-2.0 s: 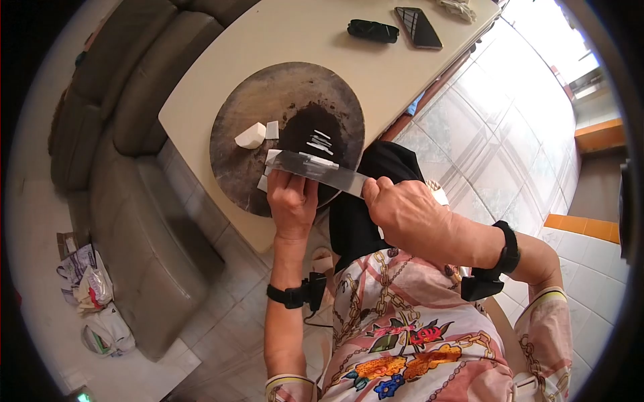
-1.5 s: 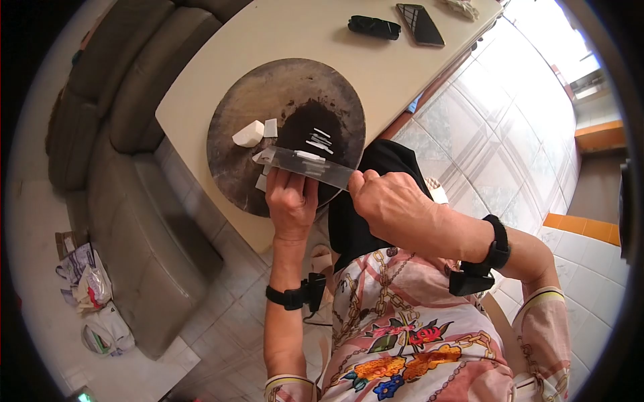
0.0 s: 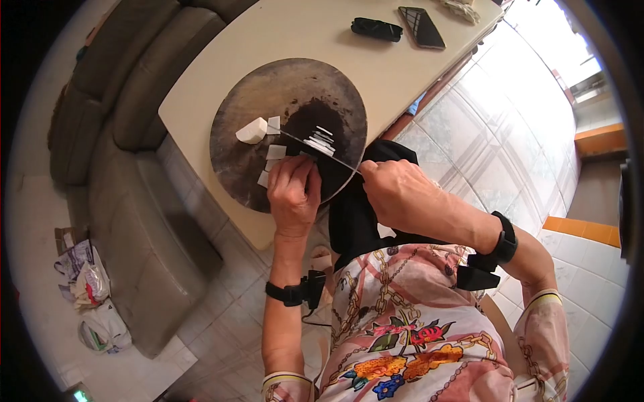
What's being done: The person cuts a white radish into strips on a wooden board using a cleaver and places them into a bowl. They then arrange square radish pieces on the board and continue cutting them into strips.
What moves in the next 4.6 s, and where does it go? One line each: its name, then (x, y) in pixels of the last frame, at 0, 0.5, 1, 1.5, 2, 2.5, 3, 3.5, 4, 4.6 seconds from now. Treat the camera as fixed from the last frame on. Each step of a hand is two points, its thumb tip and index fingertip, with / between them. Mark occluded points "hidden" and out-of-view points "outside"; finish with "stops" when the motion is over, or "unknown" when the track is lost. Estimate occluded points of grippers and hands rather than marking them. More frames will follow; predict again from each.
steel cleaver: (316, 149) (308, 160) (325, 158) (327, 140) (333, 146) (335, 136) (326, 147) (320, 152) (324, 156) (336, 149)
thin square radish slice: hidden hidden hidden (305, 171) (301, 170) (311, 150) (310, 151) hidden hidden (310, 150)
left hand: (312, 169)/(311, 162) (312, 171)/(311, 163) (312, 169)/(311, 162) (299, 163)/(297, 155) (305, 180)/(294, 166) (315, 159)/(310, 151) (301, 168)/(312, 150) (310, 172)/(314, 154) (310, 173)/(313, 157) (314, 162)/(306, 151)
right hand: (375, 192)/(373, 182) (371, 199)/(370, 188) (383, 204)/(391, 197) (375, 179)/(381, 174) (384, 185)/(391, 181) (390, 182)/(392, 174) (392, 186)/(390, 175) (394, 185)/(392, 175) (405, 187)/(396, 173) (407, 189)/(398, 172)

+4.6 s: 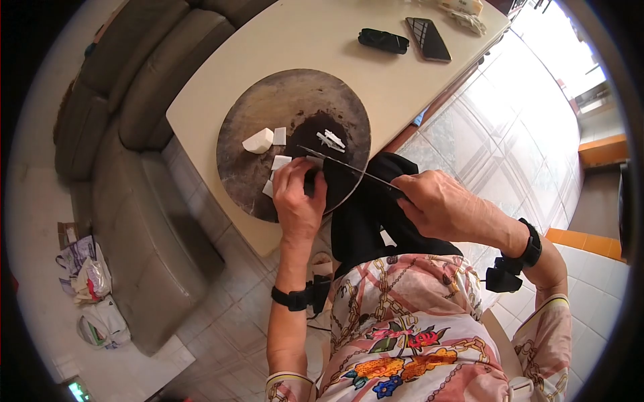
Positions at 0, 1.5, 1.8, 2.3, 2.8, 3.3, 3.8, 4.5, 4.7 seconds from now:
steel cleaver: (339, 163) (322, 176) (314, 169) (320, 174) (321, 174) (326, 169) (321, 161) (322, 168) (322, 178)
left hand: (317, 174)/(310, 163) (321, 180)/(318, 165) (319, 180)/(318, 169) (318, 182)/(317, 172) stops
right hand: (406, 204)/(399, 187) (391, 221)/(385, 207) (375, 211)/(371, 198) (386, 220)/(382, 208) (389, 220)/(386, 212) (389, 215)/(384, 201) (382, 213)/(379, 199) (385, 216)/(382, 205) (391, 225)/(389, 213)

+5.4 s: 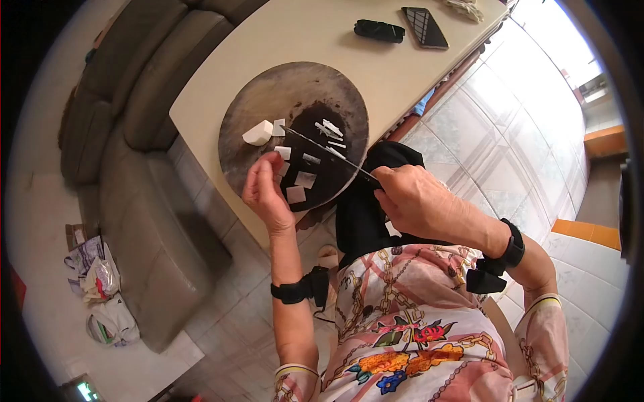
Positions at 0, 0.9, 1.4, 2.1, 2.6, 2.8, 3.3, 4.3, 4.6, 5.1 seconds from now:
steel cleaver: (325, 149) (329, 154) (334, 151) (328, 165) (320, 162) (323, 161) (323, 164) (320, 167) (317, 171) (316, 171)
thin square radish slice: (305, 180) (305, 175) (308, 168) (310, 164) (311, 161) (311, 160) hidden hidden hidden hidden
left hand: (264, 163)/(272, 155) (310, 186)/(299, 173) (305, 187)/(295, 172) (313, 171)/(312, 162) (312, 173)/(311, 164) (313, 172)/(312, 163) (313, 173)/(312, 163) (310, 178)/(309, 168) stops
right hand: (384, 197)/(388, 190) (388, 202)/(393, 194) (394, 201)/(397, 192) (390, 208)/(394, 200) (376, 201)/(381, 194) (385, 204)/(391, 197) (376, 197)/(386, 193) (391, 207)/(396, 200) (385, 207)/(381, 197) (388, 213)/(383, 199)

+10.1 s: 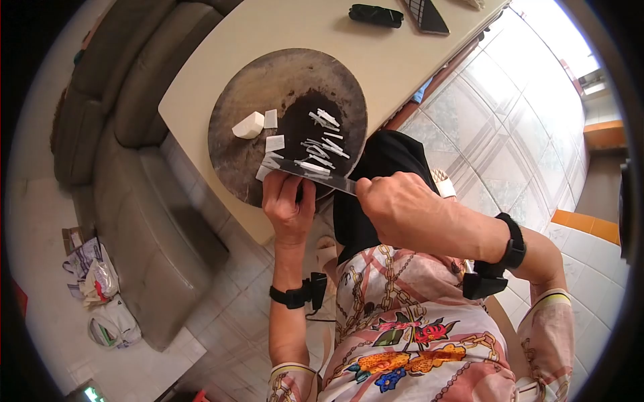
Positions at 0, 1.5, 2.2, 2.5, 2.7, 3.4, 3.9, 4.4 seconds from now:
steel cleaver: (309, 173) (312, 168) (308, 175) (320, 167) (318, 168) (316, 172) (315, 169) (321, 151)
thin square radish slice: hidden hidden hidden hidden hidden hidden (291, 182) (304, 167)
right hand: (384, 212)/(379, 200) (374, 208)/(378, 201) (378, 214)/(379, 204) (390, 213)/(392, 205) (393, 216)/(397, 209) (388, 217)/(392, 207) (381, 213)/(390, 209) (384, 201)/(393, 195)

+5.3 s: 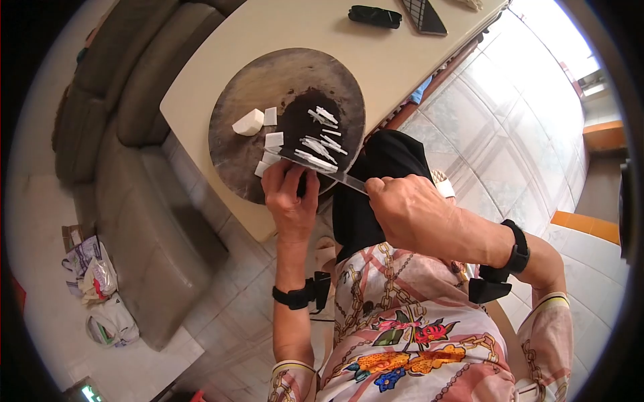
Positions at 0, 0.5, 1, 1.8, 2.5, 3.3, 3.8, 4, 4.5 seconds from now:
right hand: (388, 209)/(386, 200) (378, 208)/(374, 196) (387, 217)/(384, 204) (390, 218)/(386, 203) (377, 202)/(372, 192) (400, 208)/(394, 195) (391, 211)/(385, 193) (396, 217)/(388, 197) (386, 202)/(381, 190)

